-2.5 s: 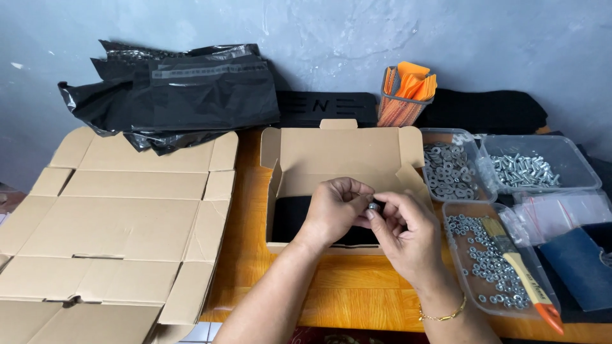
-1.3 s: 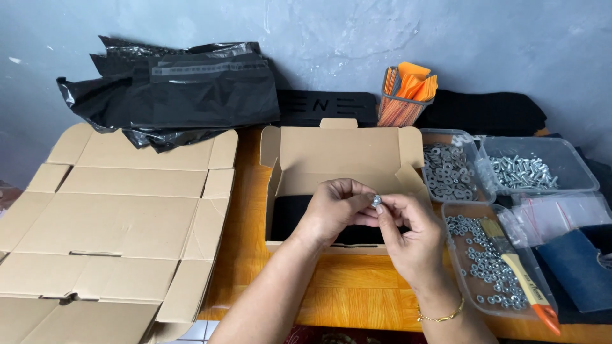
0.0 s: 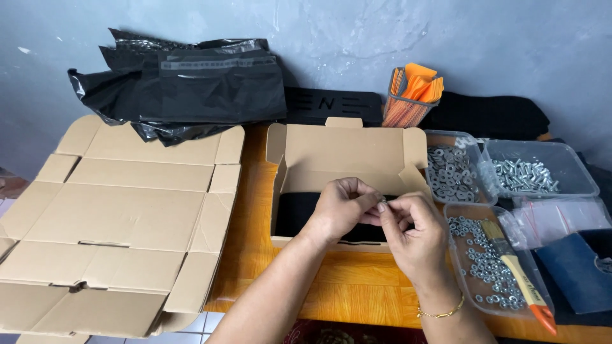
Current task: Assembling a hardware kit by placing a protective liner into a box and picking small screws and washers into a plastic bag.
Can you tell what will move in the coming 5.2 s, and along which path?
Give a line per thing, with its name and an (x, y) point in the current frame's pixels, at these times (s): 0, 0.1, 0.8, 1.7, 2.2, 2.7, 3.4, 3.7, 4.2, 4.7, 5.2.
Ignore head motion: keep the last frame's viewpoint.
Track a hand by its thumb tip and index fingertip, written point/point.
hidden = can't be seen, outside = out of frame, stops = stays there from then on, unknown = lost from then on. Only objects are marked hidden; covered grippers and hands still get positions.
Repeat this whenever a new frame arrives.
small screw with washer and nut: (382, 199) (383, 198) (377, 193) (366, 168) (366, 172) (367, 174) (367, 179) (367, 177) (366, 177) (365, 175) (370, 178)
left hand: (378, 196)/(381, 198) (377, 194)/(380, 198) (379, 190)/(375, 195) (369, 163)/(363, 167) (366, 167)/(361, 172) (365, 172)/(362, 176) (363, 173)/(362, 175) (361, 172)/(360, 174) (364, 173)/(362, 177) (363, 173)/(361, 176) (364, 172)/(368, 178)
right hand: (384, 203)/(387, 202) (385, 203)/(389, 206) (384, 195)/(385, 201) (370, 172)/(371, 168) (370, 173)/(371, 174) (372, 173)/(373, 174) (367, 180)/(368, 175) (362, 182)/(369, 173) (370, 178)/(368, 180) (373, 177)/(372, 167) (370, 184)/(370, 170)

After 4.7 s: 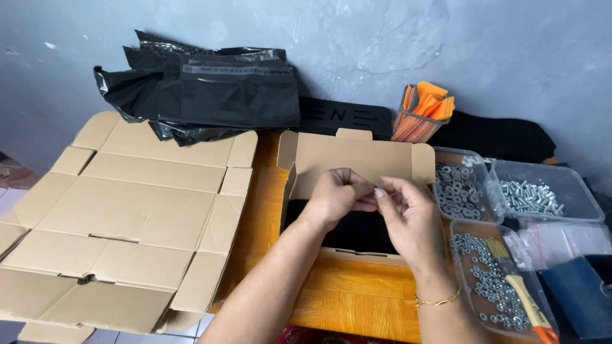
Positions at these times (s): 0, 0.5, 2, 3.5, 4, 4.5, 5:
left hand: (373, 184)/(371, 188) (376, 184)/(380, 190) (343, 224)/(345, 227) (347, 205)/(349, 198) (380, 188)/(370, 198) (386, 194)/(377, 199) (386, 196)/(378, 199)
right hand: (385, 190)/(384, 180) (381, 196)/(381, 183) (354, 235)/(352, 232) (369, 216)/(362, 209) (528, 192)/(524, 188) (550, 199)/(553, 213) (534, 202)/(532, 208)

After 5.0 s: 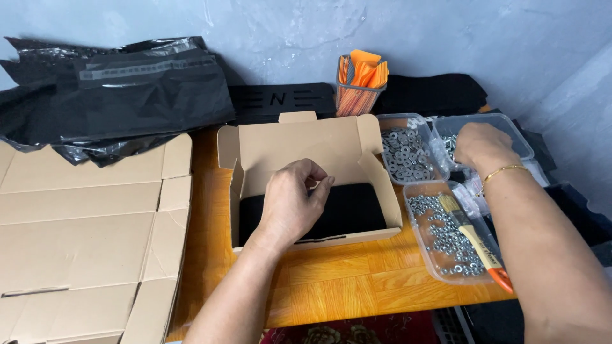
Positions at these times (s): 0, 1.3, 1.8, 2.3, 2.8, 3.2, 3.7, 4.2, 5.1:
small silver screw: hidden (343, 174) (332, 170) (332, 169) (334, 170) (337, 174) (344, 177) (346, 176) (355, 186)
flat metal washer: hidden hidden hidden hidden hidden (407, 150) (349, 174) (347, 175) (354, 185)
left hand: (329, 180)/(322, 185) (340, 172)/(343, 173) (331, 173)/(331, 171) (331, 171)/(331, 170) (331, 173)/(331, 172) (337, 176)/(334, 173) (345, 180)/(342, 175) (347, 177)/(343, 174) (352, 182)/(351, 178)
right hand: (471, 154)/(471, 160) (343, 177)/(334, 166) (408, 142)/(401, 137) (406, 173)/(408, 167) (412, 165)/(411, 163) (413, 150)/(408, 149) (352, 172)/(350, 166) (354, 176)/(353, 171) (356, 191)/(357, 179)

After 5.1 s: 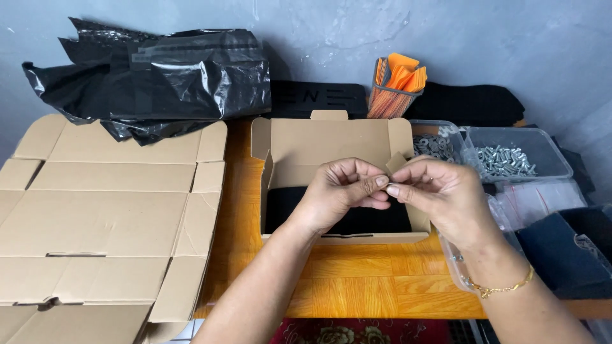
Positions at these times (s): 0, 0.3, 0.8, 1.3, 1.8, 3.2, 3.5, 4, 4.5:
small silver screw: (388, 184) (388, 187) (383, 185) (384, 180) (371, 170) (370, 170) (371, 171) stops
flat metal washer: (387, 183) (385, 186) (380, 184) (381, 180) (368, 170) (367, 170) (368, 170) stops
small silver hex nut: hidden hidden hidden hidden hidden hidden hidden (453, 215) (389, 182)
left hand: (387, 180)/(385, 177) (384, 183)/(383, 172) (382, 181)/(380, 168) (381, 179)/(383, 177) (367, 171)/(370, 170) (366, 171)/(368, 170) (367, 171)/(368, 170) (368, 172)/(370, 171) (372, 172)/(372, 170)
right hand: (389, 190)/(392, 178) (384, 196)/(386, 181) (383, 187)/(383, 180) (393, 194)/(390, 174) (480, 233)/(473, 230) (494, 253)/(483, 264) (475, 260)/(462, 245) (454, 227)/(453, 213) (383, 184)/(388, 173)

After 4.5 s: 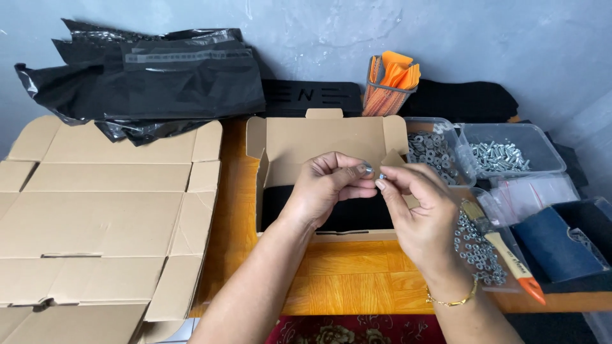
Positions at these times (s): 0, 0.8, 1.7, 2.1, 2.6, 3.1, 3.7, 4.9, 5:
small silver hex nut: (382, 177) (370, 171) stops
right hand: (376, 179)/(380, 168) (373, 172)/(371, 163) (368, 176)/(377, 180) (371, 175)/(381, 171) (369, 175)/(369, 173) (370, 171)/(373, 177) (366, 172)/(374, 166) (367, 175)/(371, 167) (363, 177)/(364, 166)

